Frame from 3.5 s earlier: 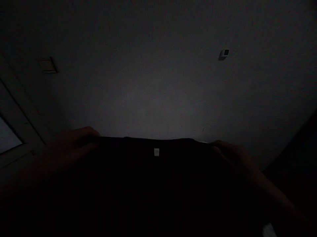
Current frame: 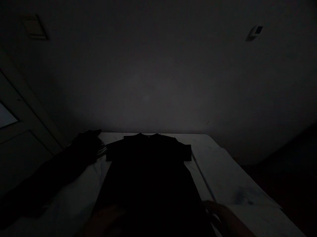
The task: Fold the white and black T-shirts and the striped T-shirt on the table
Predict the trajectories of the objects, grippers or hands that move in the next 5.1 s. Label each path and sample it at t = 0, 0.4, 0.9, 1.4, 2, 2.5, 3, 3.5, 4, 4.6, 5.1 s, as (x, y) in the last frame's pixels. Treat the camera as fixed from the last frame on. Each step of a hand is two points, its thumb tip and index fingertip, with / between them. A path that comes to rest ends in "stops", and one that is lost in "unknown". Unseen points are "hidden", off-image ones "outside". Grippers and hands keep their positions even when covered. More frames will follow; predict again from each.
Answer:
black T-shirt: (150, 181) (148, 180) (145, 168) (143, 167) (139, 168) (141, 168) (148, 169) (149, 168) (149, 168) (148, 165) (149, 165)
left hand: (117, 219)/(124, 207) (130, 158)/(128, 152) (119, 138)/(121, 138) (117, 142)/(113, 143) (106, 140)/(105, 143) (128, 150)/(129, 143) (139, 141)/(138, 137) (146, 139)/(143, 133) (164, 140)/(162, 135) (178, 145)/(179, 141) (177, 141)/(178, 136)
right hand: (204, 212)/(194, 202) (164, 170)/(168, 159) (157, 135)/(156, 133) (136, 135)/(137, 133) (135, 134)/(136, 133) (129, 139)/(128, 137) (173, 141)/(173, 138) (186, 143)/(187, 144) (187, 140)/(186, 141) (184, 152)/(186, 156) (184, 161)/(183, 153)

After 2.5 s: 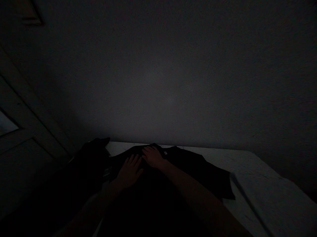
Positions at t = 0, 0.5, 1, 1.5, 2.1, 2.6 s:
black T-shirt: (161, 201) (171, 204) (172, 201) (172, 200) (171, 198) (174, 201)
left hand: (142, 169)/(142, 159) (156, 158)/(153, 151) (165, 154)/(160, 145) (190, 158)/(186, 149) (214, 170)/(213, 162) (214, 164)/(213, 155)
right hand: (143, 153)/(141, 150) (205, 162)/(203, 156) (225, 166)/(225, 166) (226, 162)/(224, 161) (227, 184)/(230, 188) (233, 202)/(225, 186)

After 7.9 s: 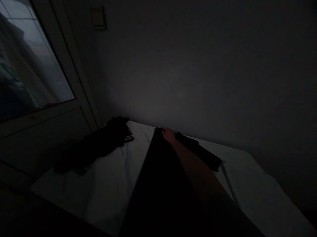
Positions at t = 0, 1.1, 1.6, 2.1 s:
black T-shirt: (171, 188) (162, 182) stops
right hand: (162, 131)/(163, 131) (152, 129)/(151, 126) (154, 128)/(152, 124) (148, 135)/(147, 130)

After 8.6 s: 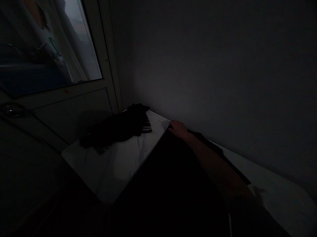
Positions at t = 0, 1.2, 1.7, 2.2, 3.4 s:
black T-shirt: (177, 183) (172, 172) (175, 167) (176, 168) (178, 166)
right hand: (170, 130)/(170, 125) (182, 135)/(186, 136) (186, 138)/(188, 135) (183, 140)/(188, 134) (171, 141)/(176, 134)

